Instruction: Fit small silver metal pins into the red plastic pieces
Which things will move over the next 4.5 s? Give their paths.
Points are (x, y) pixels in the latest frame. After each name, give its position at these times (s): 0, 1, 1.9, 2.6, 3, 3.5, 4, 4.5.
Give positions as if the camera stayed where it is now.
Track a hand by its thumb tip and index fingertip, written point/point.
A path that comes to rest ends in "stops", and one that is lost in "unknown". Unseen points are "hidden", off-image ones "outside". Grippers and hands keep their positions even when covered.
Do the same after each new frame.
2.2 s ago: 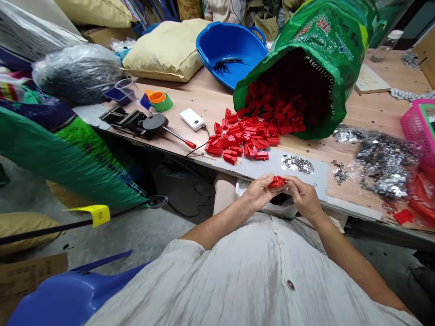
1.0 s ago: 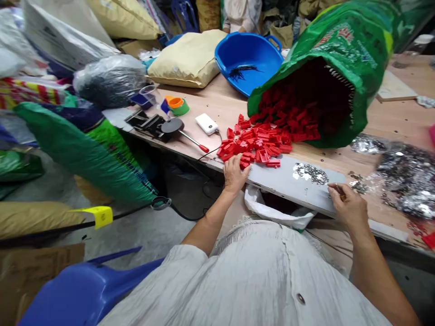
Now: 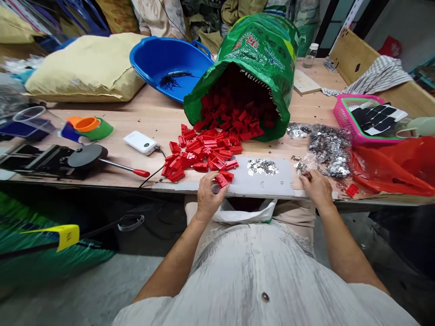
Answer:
red plastic piece: (222, 181) (239, 193) (236, 196) (242, 203) (244, 203) (247, 210) (243, 208) (231, 199)
small screwdriver: (307, 176) (264, 187) (265, 191) (261, 198) (265, 194) (262, 196) (257, 196) (265, 169)
left hand: (227, 185)/(220, 174) (247, 200)/(244, 180) (252, 204)/(243, 184) (251, 204)/(247, 197) (250, 204)/(248, 198) (256, 210)/(254, 203) (252, 216)/(243, 203) (242, 204)/(233, 194)
right hand: (302, 177)/(302, 176) (257, 190)/(258, 190) (258, 194)/(257, 194) (254, 199)/(252, 201) (254, 198)/(257, 196) (253, 203)/(257, 200) (253, 207)/(255, 202) (261, 171)/(262, 171)

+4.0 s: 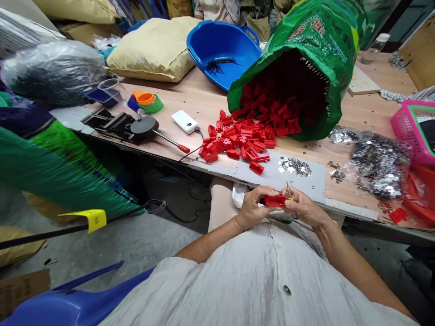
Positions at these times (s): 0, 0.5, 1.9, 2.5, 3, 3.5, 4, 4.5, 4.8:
red plastic piece: (275, 201) (265, 189) (273, 183) (272, 182) (273, 183) (274, 185) (270, 180) stops
small screwdriver: (290, 193) (297, 168) (293, 183) (291, 190) (290, 194) (292, 191) (291, 188) (287, 189) (287, 188)
left hand: (282, 211)/(274, 196) (273, 197)/(264, 185) (278, 192)/(277, 174) (277, 190)/(276, 171) (277, 191)/(279, 174) (278, 191)/(278, 176) (275, 188)/(277, 176) stops
right hand: (285, 202)/(284, 198) (292, 169)/(293, 169) (284, 185)/(284, 182) (284, 193)/(279, 188) (283, 196)/(277, 194) (283, 195)/(281, 188) (286, 189)/(280, 182) (284, 189)/(278, 186) (283, 188)/(278, 188)

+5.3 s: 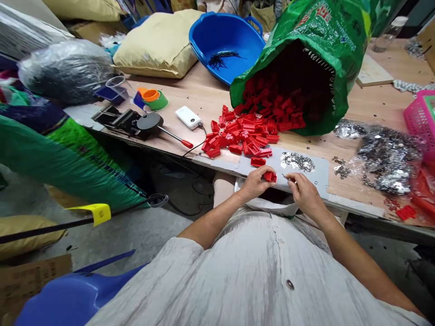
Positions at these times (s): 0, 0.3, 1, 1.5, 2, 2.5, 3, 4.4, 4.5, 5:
red plastic piece: (269, 177) (274, 182) (276, 189) hidden hidden hidden hidden hidden hidden hidden
red plastic piece: (258, 162) (258, 162) (258, 162) (258, 162) (259, 162) (266, 165) (279, 175) (280, 185) stops
small screwdriver: (292, 179) (289, 187) (287, 187) (309, 174) (367, 175) (349, 176) (352, 183) (294, 185) (294, 185) (301, 184)
left hand: (277, 185)/(276, 175) (272, 176)/(267, 181) (275, 183)/(270, 189) (269, 192)/(271, 186) (257, 167)/(259, 157) (267, 171)/(266, 163) (279, 181)/(277, 173) (284, 189)/(284, 181) stops
right hand: (289, 183)/(284, 179) (285, 190)/(278, 175) (288, 184)/(280, 184) (302, 173)/(300, 171) (356, 174)/(354, 170) (343, 177)/(343, 177) (344, 182)/(343, 179) (292, 187)/(285, 185) (292, 187)/(284, 185) (292, 185)/(291, 183)

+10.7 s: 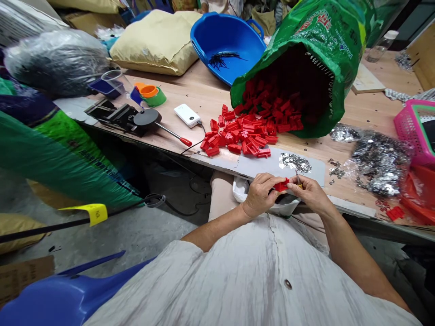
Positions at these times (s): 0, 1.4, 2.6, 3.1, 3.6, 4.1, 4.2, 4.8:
red plastic piece: (281, 185) (282, 187) (271, 177) (265, 174) (267, 177) (272, 183) (271, 183) (275, 179)
small screwdriver: (299, 182) (300, 185) (311, 173) (307, 165) (310, 169) (314, 169) (313, 168) (319, 170)
left hand: (286, 189)/(285, 180) (287, 193)/(286, 183) (265, 174)/(268, 172) (259, 171)/(267, 173) (261, 172)/(269, 176) (267, 177)/(274, 177) (267, 178)/(274, 177) (278, 182)/(277, 170)
right hand: (287, 184)/(288, 187) (287, 187)/(290, 186) (306, 173)/(304, 173) (303, 166)/(302, 168) (304, 168)/(302, 169) (308, 169)/(306, 165) (308, 169)/(306, 166) (306, 169)/(304, 169)

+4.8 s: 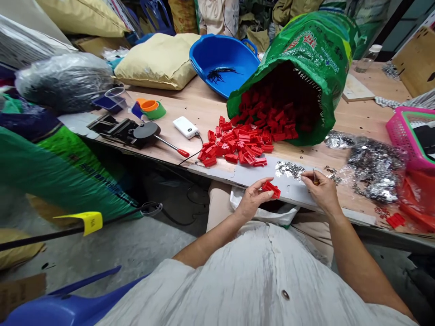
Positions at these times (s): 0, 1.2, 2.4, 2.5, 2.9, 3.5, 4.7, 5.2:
red plastic piece: (271, 189) (272, 188) (273, 190) (274, 190) (271, 187) (267, 182) (264, 184) (269, 192)
small screwdriver: (315, 178) (295, 187) (290, 200) (290, 200) (290, 190) (284, 190) (284, 187) (283, 195)
left hand: (274, 192)/(273, 179) (275, 192)/(275, 178) (274, 192)/(276, 179) (274, 192)/(276, 179) (275, 195)/(272, 180) (271, 190)/(275, 178) (270, 192)/(270, 182) (268, 185)/(265, 191)
right hand: (302, 178)/(300, 177) (285, 190)/(285, 189) (283, 200)/(278, 199) (283, 200)/(278, 200) (286, 194)/(281, 186) (279, 190)/(274, 188) (281, 190)/(278, 187) (277, 199)/(271, 187)

